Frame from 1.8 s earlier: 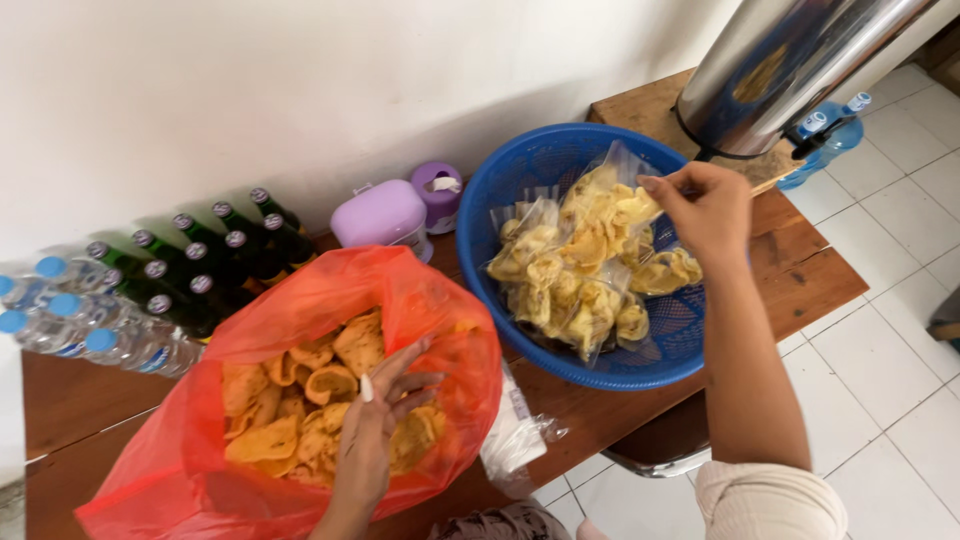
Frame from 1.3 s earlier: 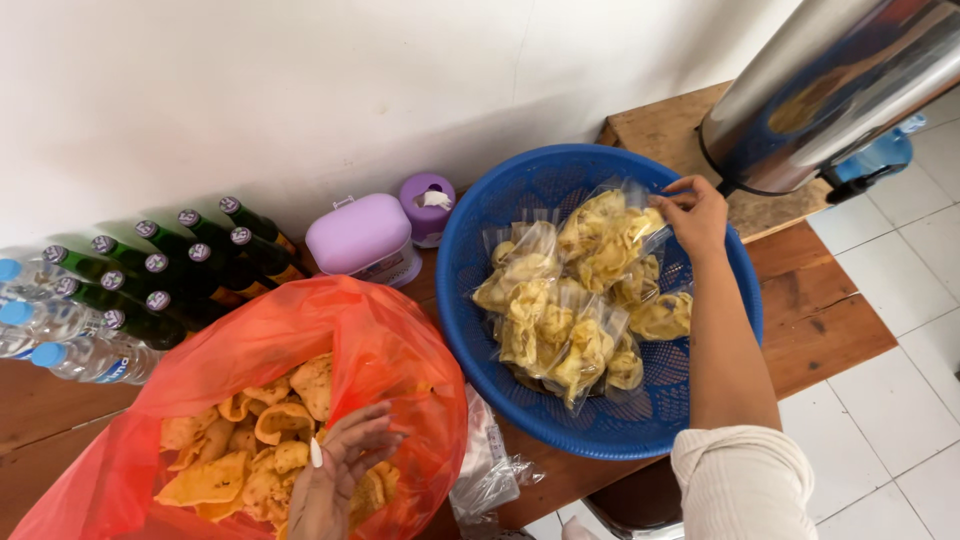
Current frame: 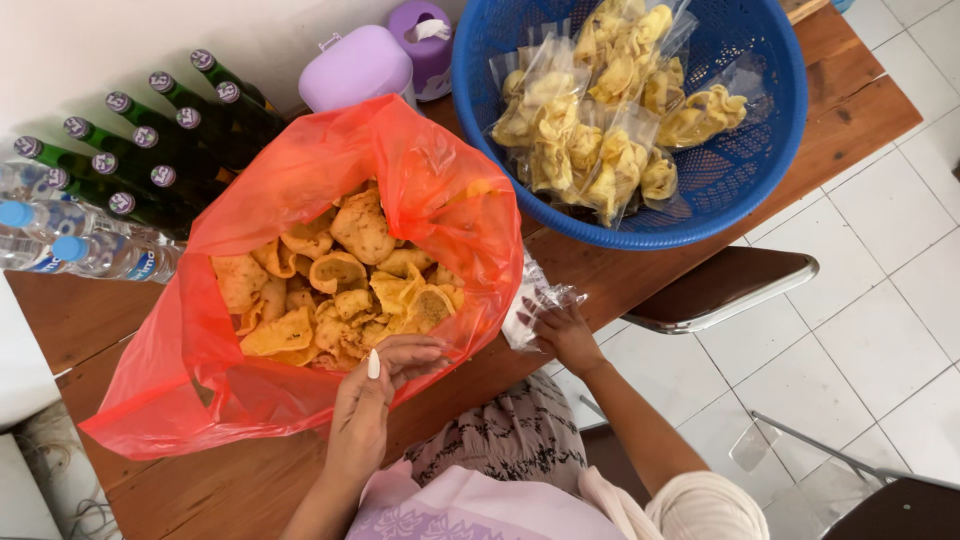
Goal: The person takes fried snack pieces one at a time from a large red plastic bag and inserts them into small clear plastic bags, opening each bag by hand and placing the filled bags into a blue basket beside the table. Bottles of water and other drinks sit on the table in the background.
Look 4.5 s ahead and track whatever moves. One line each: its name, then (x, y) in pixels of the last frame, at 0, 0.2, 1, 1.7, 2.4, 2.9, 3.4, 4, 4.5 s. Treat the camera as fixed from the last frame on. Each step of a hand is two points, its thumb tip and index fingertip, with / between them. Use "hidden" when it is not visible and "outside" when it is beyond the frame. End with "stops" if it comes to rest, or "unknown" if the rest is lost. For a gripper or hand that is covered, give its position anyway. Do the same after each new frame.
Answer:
small clear plastic bag: (528, 309) (528, 309) (528, 309) (534, 309) (589, 354) (477, 330) (421, 305) (365, 328) (400, 352)
small clear plastic bag: hidden hidden hidden hidden hidden (469, 340) (403, 314) (345, 325) (364, 315)
left hand: (377, 358)/(432, 356) (370, 366)/(429, 363) (384, 359)/(442, 356) (382, 355)/(441, 354) (490, 382)/(483, 319) (403, 362)/(394, 338) (366, 366)/(354, 353) (326, 364)/(319, 375) (376, 371)/(396, 361)
right hand: (522, 335)/(506, 300) (525, 336)/(514, 325) (529, 340)/(513, 317) (549, 328)/(543, 318) (625, 341)/(619, 333) (566, 270)/(566, 257) (473, 236)/(470, 228) (398, 236)/(390, 193) (403, 362)/(375, 337)

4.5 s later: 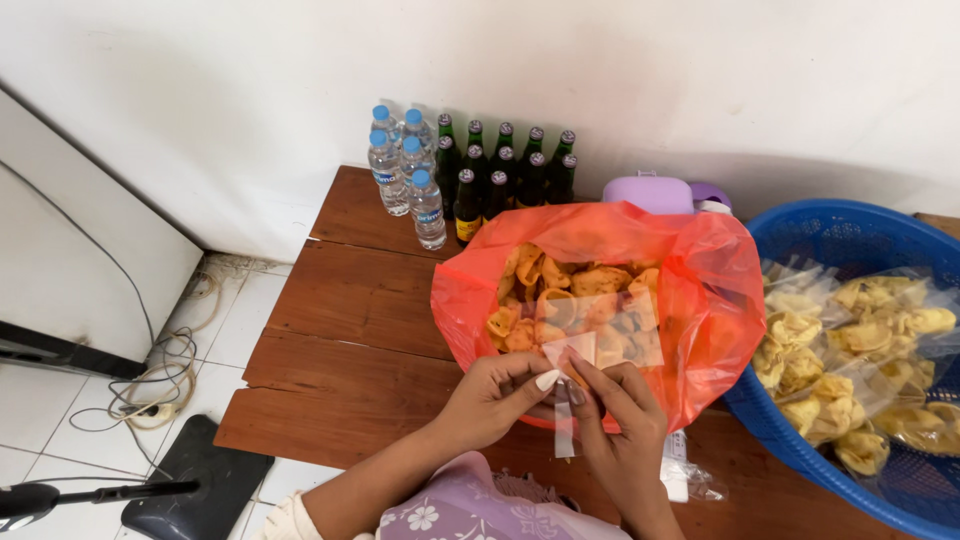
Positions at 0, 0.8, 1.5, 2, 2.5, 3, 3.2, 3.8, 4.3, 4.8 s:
small clear plastic bag: (570, 382) (575, 399) (575, 427) (587, 421) (582, 421) (608, 342) (615, 344) (626, 364) (627, 359) (569, 301)
left hand: (549, 380)/(563, 387) (554, 405)/(570, 404) (581, 424)/(572, 415) (604, 411)/(597, 417) (597, 403)/(583, 410) (610, 316)/(601, 325) (617, 313)/(599, 322) (625, 330)/(611, 338) (656, 322)/(628, 332) (702, 431)/(703, 402)
right hand: (574, 389)/(575, 354) (578, 405)/(580, 372) (584, 456)/(574, 426) (641, 456)/(618, 410) (609, 439)/(617, 411) (665, 435)/(652, 400) (639, 408)/(640, 373) (685, 386)/(660, 360) (652, 384)/(660, 370) (653, 420)/(645, 397)

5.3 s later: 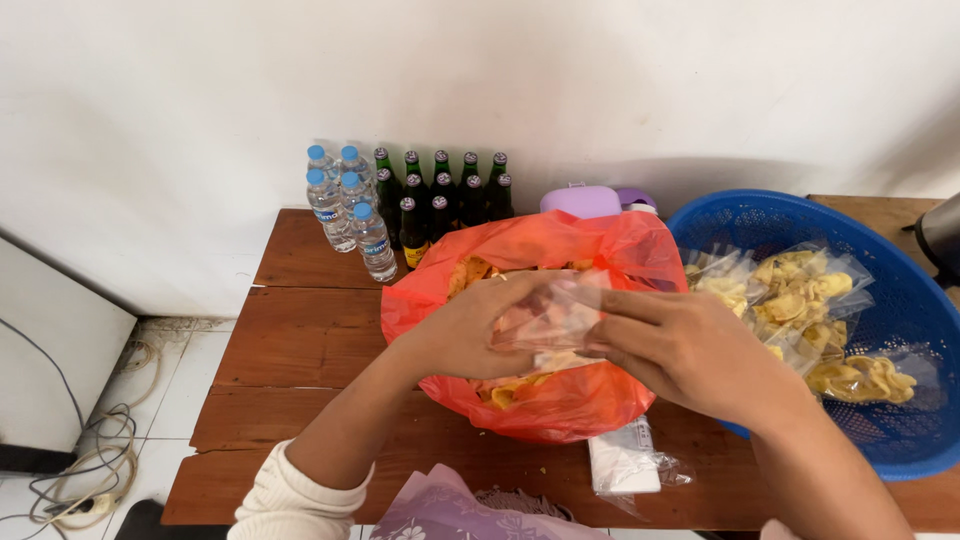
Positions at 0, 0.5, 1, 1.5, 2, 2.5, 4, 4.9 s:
small clear plastic bag: (546, 315) (519, 318) (487, 332) (469, 356) (463, 410) (455, 403) (545, 328) (541, 344)
large yellow fried snack piece: hidden hidden hidden hidden hidden hidden (618, 306) (606, 356)
left hand: (534, 352)/(565, 276) (478, 317)/(481, 295) (479, 381)/(486, 266) (461, 360)/(475, 320) (470, 478)/(487, 367) (469, 455)/(479, 349) (530, 356)/(531, 294) (530, 352)/(533, 305)
right hand: (602, 354)/(600, 339) (570, 312)/(591, 296) (537, 340)/(535, 326) (552, 322)/(542, 304) (521, 294)/(512, 272) (475, 277)/(484, 258) (652, 295)/(652, 268) (630, 378)/(637, 336)

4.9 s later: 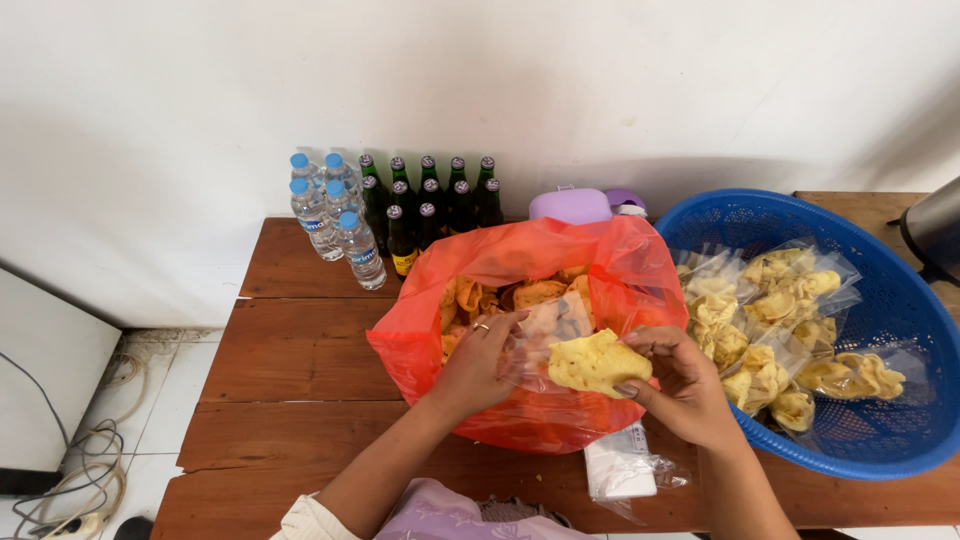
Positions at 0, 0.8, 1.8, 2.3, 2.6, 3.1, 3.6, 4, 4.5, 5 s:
small clear plastic bag: (533, 353) (540, 358) (552, 362) (549, 366) (539, 388) (525, 398) (525, 416) (532, 431) (531, 443) (538, 458)
large yellow fried snack piece: (598, 363) (586, 355) (569, 366) (563, 348) (556, 358) (537, 348) (539, 353) (531, 390) (533, 416) (536, 435)
left hand: (522, 360)/(523, 313) (538, 375)/(529, 333) (542, 325)/(549, 328) (569, 389)/(560, 299) (555, 389)/(571, 329) (515, 338)/(562, 341) (511, 345)/(571, 339) (505, 342)/(565, 349) (514, 353)/(569, 377) (514, 365)/(575, 376)
right hand: (623, 385)/(629, 342) (601, 359)/(598, 323) (572, 368)/(562, 329) (572, 334)/(563, 307) (570, 336)/(562, 309) (578, 329)/(583, 322) (568, 361)/(563, 353) (554, 386)/(564, 372) (549, 422)/(558, 403) (547, 441)/(562, 414)

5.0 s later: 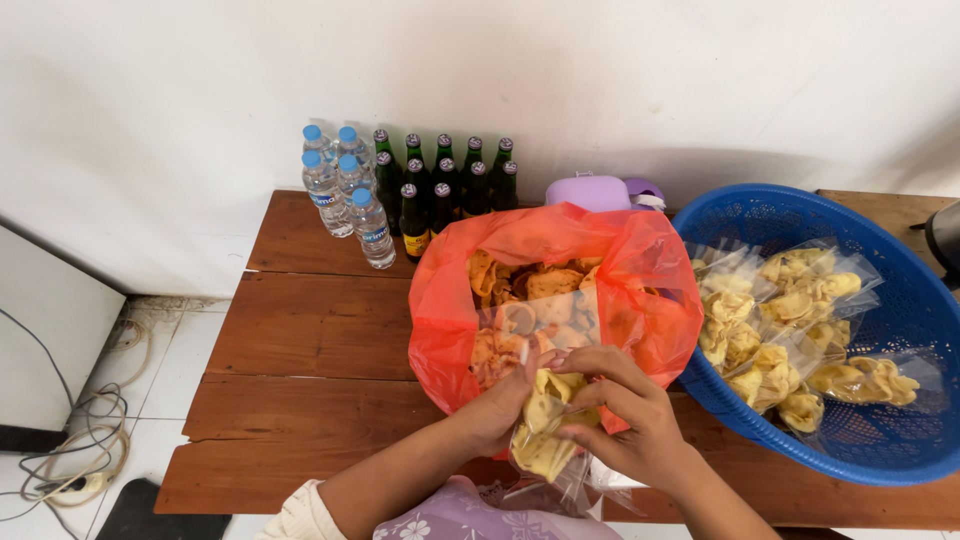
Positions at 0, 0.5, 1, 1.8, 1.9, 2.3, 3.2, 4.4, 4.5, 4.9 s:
small clear plastic bag: (547, 447) (551, 447) (553, 459) (588, 466) (592, 467) (600, 470) (575, 475) (562, 462) (563, 444) (520, 365)
large yellow fried snack piece: (546, 424) (548, 429) (551, 451) (586, 460) (591, 463) (600, 466) (578, 470) (563, 459) (564, 440) (529, 353)
left hand: (526, 353)/(586, 367) (550, 363)/(584, 358) (554, 388)/(585, 381) (568, 442)/(558, 403) (568, 451)/(558, 412) (571, 450)/(559, 430) (564, 436)/(547, 423) (580, 391)/(570, 392) (580, 372)/(571, 371) (566, 289)/(563, 291)
right hand: (558, 432)/(575, 406) (555, 440)/(566, 426) (572, 445)/(580, 433) (614, 438)/(619, 431) (620, 438)/(624, 431) (638, 437)/(634, 431) (640, 480)/(632, 464) (622, 433)/(630, 430) (619, 407)/(632, 409) (562, 322)/(582, 324)

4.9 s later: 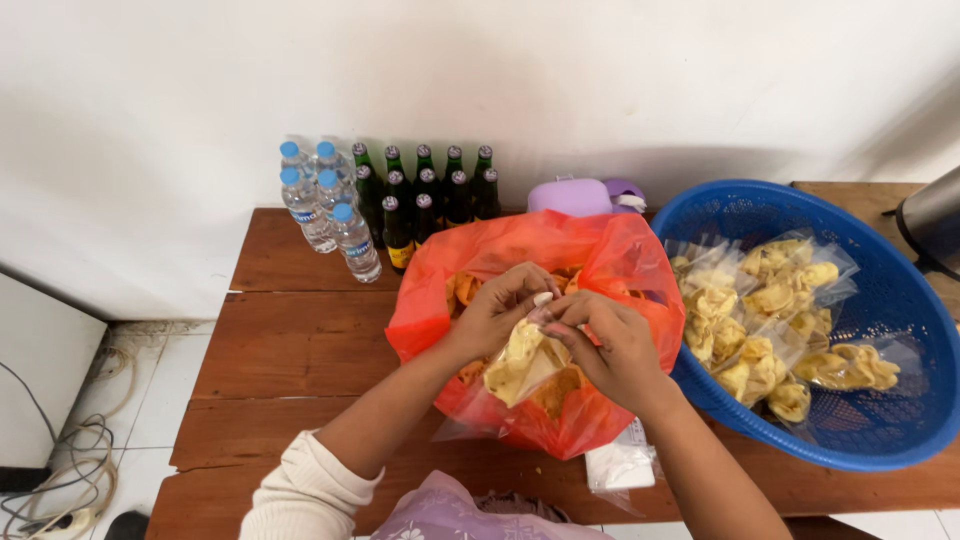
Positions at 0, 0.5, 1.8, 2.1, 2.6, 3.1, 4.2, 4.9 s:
small clear plastic bag: (510, 375) (516, 365) (565, 285) (567, 283) (537, 325) (511, 401) (478, 332) (413, 337)
large yellow fried snack piece: (519, 361) (519, 367) (553, 294) (557, 292) (522, 325) (511, 418) (469, 361) (427, 365)
left hand: (552, 295)/(549, 298) (533, 271)/(534, 274) (496, 306)/(512, 317) (512, 327)/(509, 293) (530, 345)/(519, 302) (537, 354)/(552, 357) (477, 388)/(497, 330) (447, 386)/(389, 305)
right hand: (549, 330)/(569, 331) (545, 355)/(544, 311) (635, 236)/(651, 203) (640, 244)/(653, 201) (600, 329)/(584, 228) (558, 367)/(517, 300) (572, 298)/(580, 213) (527, 251)/(510, 211)

